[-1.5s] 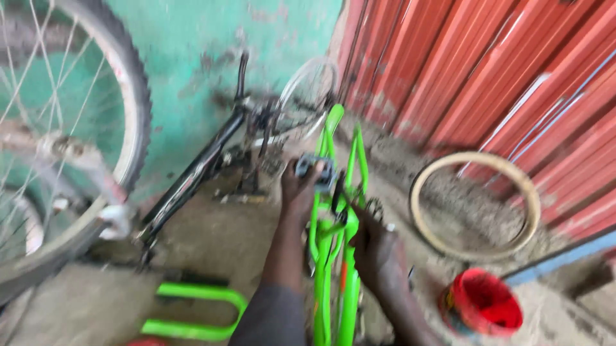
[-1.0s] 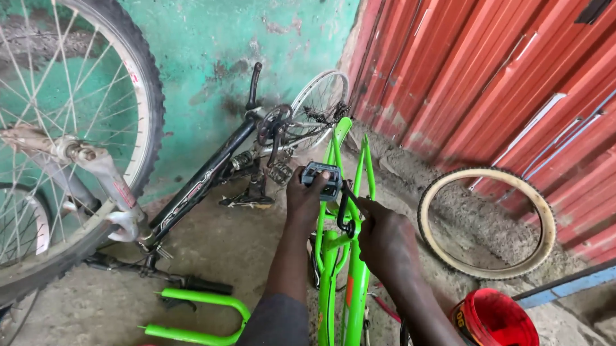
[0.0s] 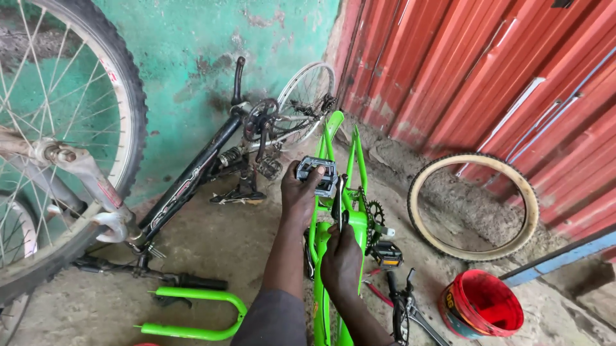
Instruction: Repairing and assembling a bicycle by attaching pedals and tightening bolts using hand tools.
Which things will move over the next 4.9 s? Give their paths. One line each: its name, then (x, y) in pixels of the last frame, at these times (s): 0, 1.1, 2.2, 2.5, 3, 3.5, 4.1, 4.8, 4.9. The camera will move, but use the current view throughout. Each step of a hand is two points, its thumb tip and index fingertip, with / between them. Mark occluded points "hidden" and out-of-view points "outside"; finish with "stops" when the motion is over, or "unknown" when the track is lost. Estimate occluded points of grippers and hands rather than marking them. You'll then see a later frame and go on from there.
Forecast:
black pedal with orange reflector: (318, 175) (320, 178) (318, 179) (317, 178) (322, 178) (318, 180) (319, 187) (318, 196) (319, 195)
silver wrench: (340, 210) (365, 197) (334, 204) (336, 238) (358, 199) (331, 212) (324, 193) (317, 172) (313, 175)
left hand: (318, 170)/(311, 166) (326, 170)/(317, 172) (321, 174)/(313, 169) (321, 172)/(314, 169) (325, 170)/(318, 174) (326, 171)/(317, 174) (324, 177)/(319, 179) (320, 189)/(314, 183) (324, 191)/(316, 182)
right hand: (334, 232)/(330, 232) (382, 208)/(368, 197) (318, 226)/(315, 224) (335, 266)/(330, 261) (367, 209)/(359, 201) (322, 230)/(316, 233) (313, 237)/(302, 243) (317, 169)/(313, 184) (321, 182)/(315, 186)

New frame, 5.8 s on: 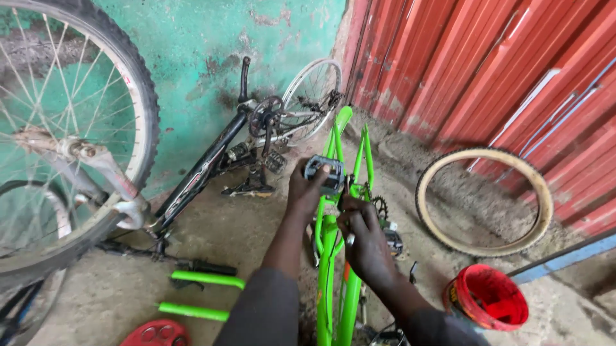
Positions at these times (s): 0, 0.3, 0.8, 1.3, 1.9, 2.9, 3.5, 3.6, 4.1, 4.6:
black pedal with orange reflector: (324, 174) (325, 172) (313, 177) (313, 186) (307, 199) (330, 212) (308, 189) (308, 189) (325, 196) (338, 205)
silver wrench: (348, 226) (339, 226) (330, 213) (328, 241) (390, 178) (351, 175) (320, 242) (328, 245) (378, 174) (363, 166)
left hand: (326, 172)/(320, 167) (327, 179)/(316, 177) (321, 189)/(314, 167) (317, 195)/(314, 184) (319, 212)/(313, 194) (336, 227)/(332, 209) (315, 200)/(310, 185) (316, 200)/(309, 185) (332, 209)/(325, 192) (341, 219)/(339, 202)
right hand: (344, 229)/(340, 225) (340, 218)/(336, 220) (320, 231)/(325, 232) (333, 233)/(326, 228) (390, 171)/(384, 173) (348, 171)/(342, 178) (312, 243)/(313, 242) (313, 241)/(316, 236) (387, 157)/(374, 159) (358, 164)/(349, 174)

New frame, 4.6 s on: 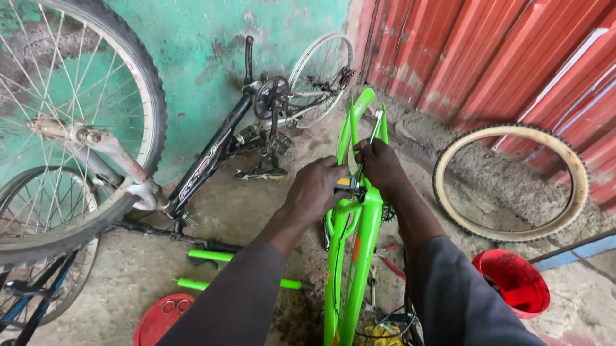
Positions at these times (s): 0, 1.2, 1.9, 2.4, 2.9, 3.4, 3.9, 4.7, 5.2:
black pedal with orange reflector: (342, 184) (306, 174) (332, 181) (319, 170) (305, 165) (329, 173) (319, 167) stops
silver wrench: (370, 144) (325, 221) (375, 142) (342, 189) (381, 182) (384, 141) (331, 215) (363, 151) (353, 168)
left hand: (345, 198)/(342, 180) (324, 177)/(318, 162) (336, 197)/(330, 180) (323, 182)/(320, 165) (317, 176)/(310, 159) (333, 183)/(326, 167) (326, 178)/(319, 162) (328, 182)/(322, 163) (332, 176)/(329, 166)
right hand: (365, 142)/(355, 152) (322, 208)/(319, 206) (368, 139)/(357, 157) (335, 183)/(331, 182) (366, 172)/(351, 181) (391, 127)/(371, 148) (325, 202)/(325, 203) (364, 141)/(348, 152) (338, 158)/(336, 169)

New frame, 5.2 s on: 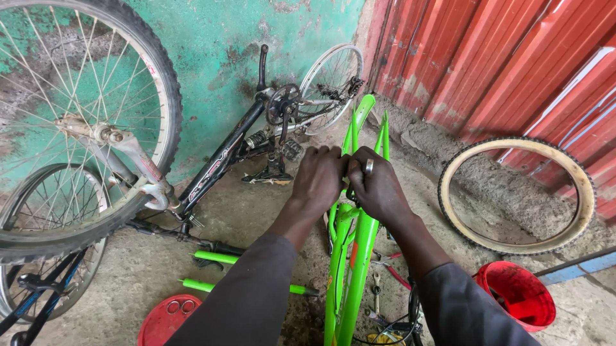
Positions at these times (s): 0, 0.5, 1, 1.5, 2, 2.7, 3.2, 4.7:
black pedal with orange reflector: (334, 173) (335, 174) (331, 174) (328, 173) (306, 180) (306, 180) (302, 182) (314, 165)
silver wrench: (366, 171) (333, 227) (369, 163) (331, 230) (374, 161) (356, 155) (340, 160) (308, 226)
left hand: (342, 180)/(340, 170) (335, 175)/(340, 167) (338, 181)/(340, 172) (330, 177)/(334, 169) (349, 181)/(306, 153) (311, 191)/(330, 188) (314, 189)/(339, 191) (319, 166)/(344, 174)
right hand: (351, 161)/(349, 172) (329, 224)/(325, 221) (366, 156)/(350, 170) (326, 230)/(328, 230) (378, 148)/(366, 160) (370, 133)/(360, 147) (345, 136)/(341, 150) (304, 207)/(310, 205)

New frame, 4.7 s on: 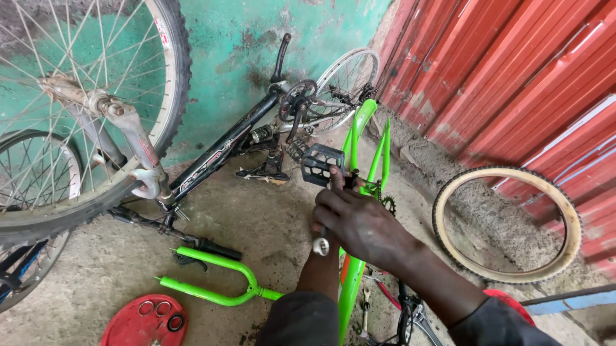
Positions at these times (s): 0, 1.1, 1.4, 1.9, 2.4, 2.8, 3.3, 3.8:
green bicycle frame: (356, 259) (360, 238) (359, 240) (364, 232) (353, 243) (315, 243) (300, 245) (311, 252)
black pedal with orange reflector: (322, 165) (265, 236) (209, 279) stops
silver wrench: (324, 231) (378, 179) (360, 187) (369, 186) (451, 218) (382, 270) (349, 296) (367, 338)
left hand: (333, 168)/(357, 180) (287, 234)/(286, 242) (320, 212)/(320, 207) (369, 251)/(367, 257) (375, 286)/(366, 273) (319, 280)/(320, 268) (339, 260)/(325, 260) (323, 307)/(323, 313)
right hand: (323, 210)/(329, 209) (364, 186)/(361, 186) (349, 194)/(349, 196) (365, 191)/(372, 182) (441, 225)/(445, 231) (393, 281)/(389, 291) (349, 311)/(344, 311) (372, 329)/(361, 327)

